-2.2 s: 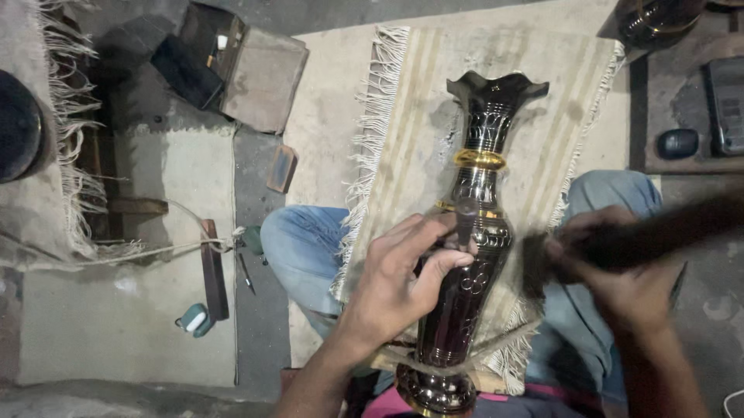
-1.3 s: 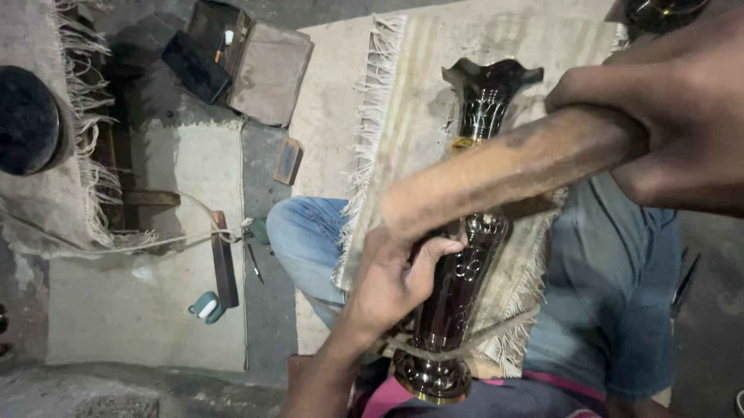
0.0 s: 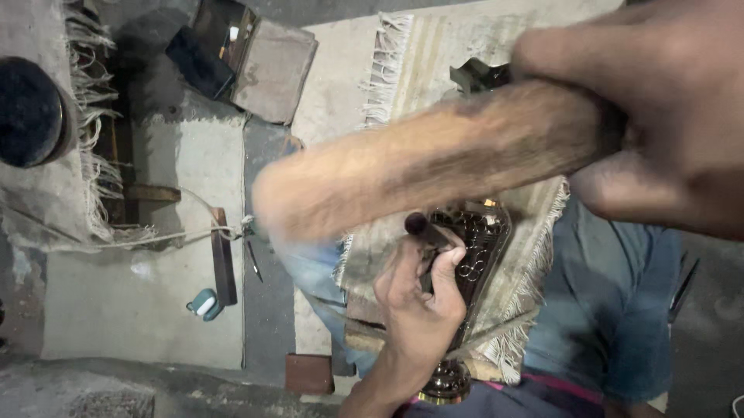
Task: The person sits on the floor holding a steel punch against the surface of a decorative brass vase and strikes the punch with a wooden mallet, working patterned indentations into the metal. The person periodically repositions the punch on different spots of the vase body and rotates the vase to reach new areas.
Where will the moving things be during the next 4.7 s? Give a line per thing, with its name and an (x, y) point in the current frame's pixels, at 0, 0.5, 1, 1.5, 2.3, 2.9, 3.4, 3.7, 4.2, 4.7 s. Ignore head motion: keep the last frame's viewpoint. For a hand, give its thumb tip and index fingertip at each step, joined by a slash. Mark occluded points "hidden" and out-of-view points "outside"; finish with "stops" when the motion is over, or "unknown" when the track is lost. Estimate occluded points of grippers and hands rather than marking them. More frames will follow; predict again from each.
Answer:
steel punch: (430, 232) (498, 232) (548, 290) (535, 305) (466, 222) (455, 220) (435, 230) (428, 244) (435, 242) (471, 231)
wooden stick mallet: (442, 160) (604, 158) (723, 284) (681, 310) (685, 84) (515, 119) (471, 170) (399, 193) (485, 176) (656, 135)
left hand: (446, 250)/(444, 240) (465, 254)/(475, 229) (464, 266)/(529, 264) (479, 265)/(537, 283) (452, 247)/(455, 222) (450, 247)/(450, 227) (444, 249)/(444, 237) (448, 253)/(438, 246) (451, 257)/(448, 251) (464, 257)/(461, 237)
right hand: (603, 175)/(551, 108) (637, 194)/(647, 137) (638, 294)/(689, 272) (637, 283)/(681, 272) (596, 156)/(620, 102) (576, 178)/(538, 118) (586, 171)/(547, 118) (555, 178)/(508, 118) (617, 180)/(558, 113) (673, 161)/(665, 115)

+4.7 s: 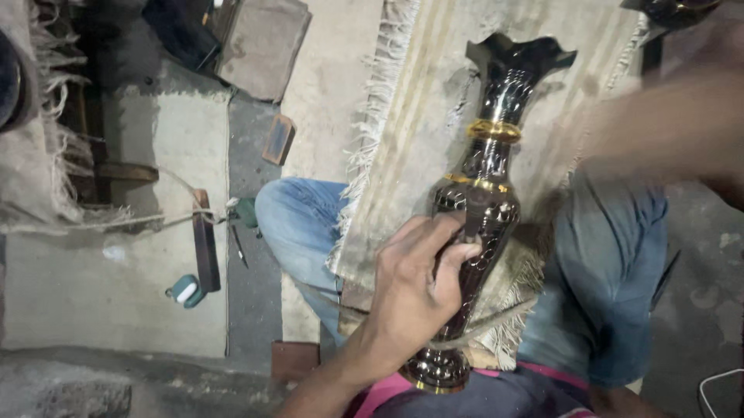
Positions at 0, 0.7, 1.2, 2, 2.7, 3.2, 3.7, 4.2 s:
steel punch: (473, 218) (551, 296) (523, 286) (434, 215) (405, 236) (418, 259) (443, 235) (504, 237)
wooden stick mallet: (651, 128) (719, 291) (669, 285) (501, 118) (472, 166) (439, 225) (455, 163) (608, 199)
left hand: (465, 245)/(463, 225) (470, 260)/(539, 269) (484, 265)/(523, 266) (449, 240)/(446, 224) (444, 248)/(428, 237) (444, 251)/(433, 249) (450, 250)/(447, 244) (460, 262)/(488, 227)
right hand: (666, 154)/(661, 108) (654, 288)/(686, 274) (638, 282)/(669, 284) (606, 188)/(553, 85) (564, 156)/(495, 115) (460, 212)/(373, 162) (618, 180)/(536, 110) (627, 171)/(638, 162)

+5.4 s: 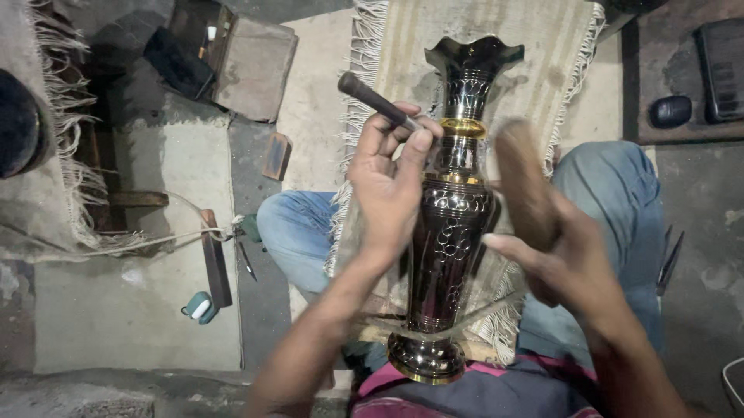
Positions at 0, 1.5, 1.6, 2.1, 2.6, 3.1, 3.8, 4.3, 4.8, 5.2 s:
steel punch: (381, 104) (543, 294) (540, 296) (531, 294) (524, 254) (415, 236) (431, 228) (462, 236) (509, 279) (515, 248)
wooden stick mallet: (527, 192) (697, 317) (672, 300) (666, 293) (667, 247) (603, 159) (516, 78) (581, 189) (685, 274) (643, 276)
left hand: (426, 132)/(416, 109) (493, 266)/(547, 272) (490, 274)/(547, 277) (490, 268)/(538, 266) (465, 263)/(493, 239) (438, 249)/(425, 242) (434, 248)/(428, 233) (441, 259)/(456, 224) (444, 269)/(500, 258) (467, 263)/(511, 234)
right hand: (493, 245)/(515, 183) (636, 284)/(668, 283) (642, 284)/(669, 286) (606, 300)/(646, 272) (652, 290)/(679, 231) (628, 228)/(629, 152) (630, 168)/(581, 105) (617, 212)/(612, 176) (602, 256)/(626, 262) (585, 275)/(608, 279)

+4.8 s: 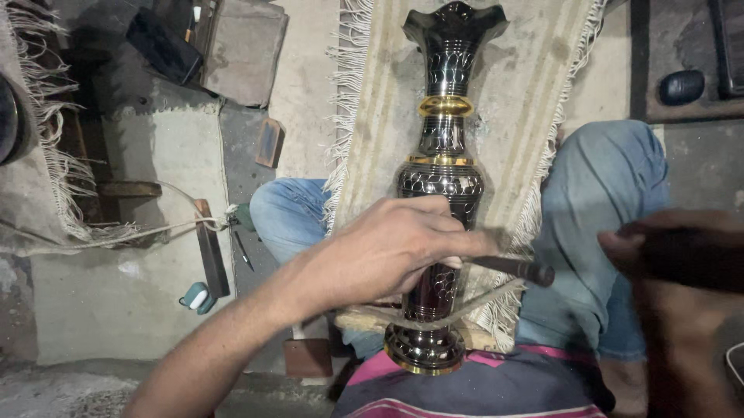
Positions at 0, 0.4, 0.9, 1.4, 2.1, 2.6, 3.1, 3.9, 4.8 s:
steel punch: (508, 266) (515, 234) (532, 262) (526, 268) (500, 229) (406, 227) (392, 233) (427, 233) (348, 100)
wooden stick mallet: (692, 258) (648, 260) (657, 286) (670, 293) (630, 189) (604, 156) (436, 173) (525, 188) (465, 144)
left hand: (441, 257)/(499, 245) (465, 250)/(511, 219) (468, 232)/(526, 241) (448, 240)/(522, 238) (440, 249)/(481, 219) (424, 248)/(417, 232) (422, 245)/(407, 232) (422, 260)/(442, 223) (378, 112)/(362, 95)
right hand: (605, 240)/(630, 246) (587, 260)/(612, 263) (585, 269)/(615, 252) (595, 265)/(641, 244) (632, 227)/(654, 209) (591, 218)/(598, 159) (565, 180)/(516, 102) (591, 202)/(567, 140) (447, 214)/(470, 152)

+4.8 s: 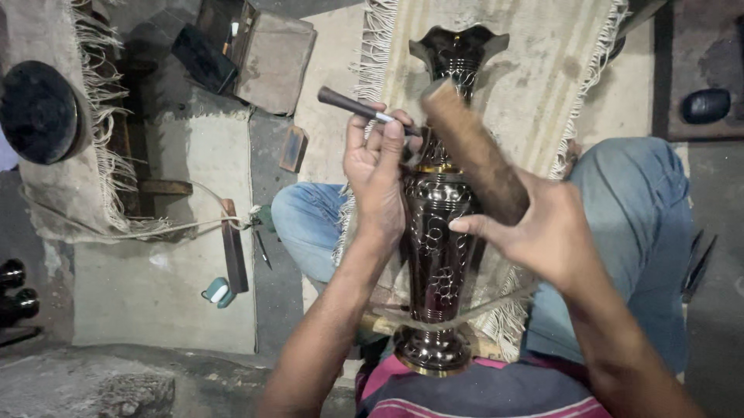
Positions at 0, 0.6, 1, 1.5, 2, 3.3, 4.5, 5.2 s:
black and gold brass vase: (441, 203) (443, 186) stops
steel punch: (367, 111) (501, 226) (537, 263) (530, 280) (514, 251) (405, 228) (473, 226) (537, 260)
wooden stick mallet: (479, 157) (656, 206) (699, 265) (731, 302) outside (445, 161) (595, 194) (725, 269)
left hand: (396, 124)/(382, 108) (472, 247)/(500, 212) (460, 232)/(529, 240) (456, 246)/(532, 255) (460, 255)/(497, 234) (439, 243)/(422, 232) (453, 245)/(471, 212) (458, 232)/(535, 234)
right hand: (459, 224)/(484, 164) (549, 255)/(572, 225) (647, 272)/(693, 232) (660, 271)/(703, 271) (682, 233)/(711, 237) (583, 160)/(536, 67) (643, 234)/(638, 185) (677, 274)/(714, 248)

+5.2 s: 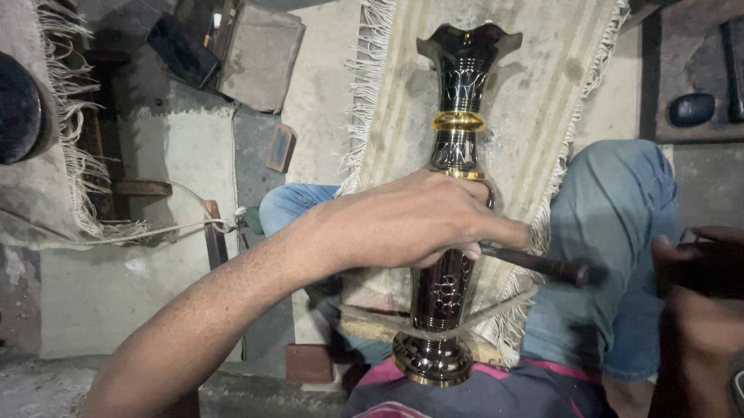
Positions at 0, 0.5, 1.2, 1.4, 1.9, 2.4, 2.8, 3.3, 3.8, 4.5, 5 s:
steel punch: (537, 262) (519, 247) (430, 223) (413, 229) (414, 237) (436, 225) (457, 213) (487, 197) (530, 269) (508, 228) (432, 200)
wooden stick mallet: (709, 267) (695, 236) (477, 159) (459, 172) (432, 181) (356, 219) (460, 184) (685, 213) (681, 311) (646, 209) (484, 101)
left hand: (456, 234)/(535, 237) (457, 247)/(512, 227) (434, 237)/(434, 229) (434, 241)/(429, 238) (436, 238)/(416, 219) (432, 246)/(425, 243) (438, 244)/(449, 234) (462, 232)/(481, 185) (475, 233)/(542, 241) (464, 241)/(497, 213) (431, 228)/(433, 206)
right hand: (663, 272)/(699, 247) (635, 230)/(670, 205) (624, 173)/(576, 103) (589, 193)/(518, 93) (599, 191)/(550, 97) (532, 193)/(475, 113) (608, 181)/(563, 104) (629, 248)/(635, 206) (628, 272)/(648, 279) (651, 237)/(679, 201) (611, 164)/(567, 80)

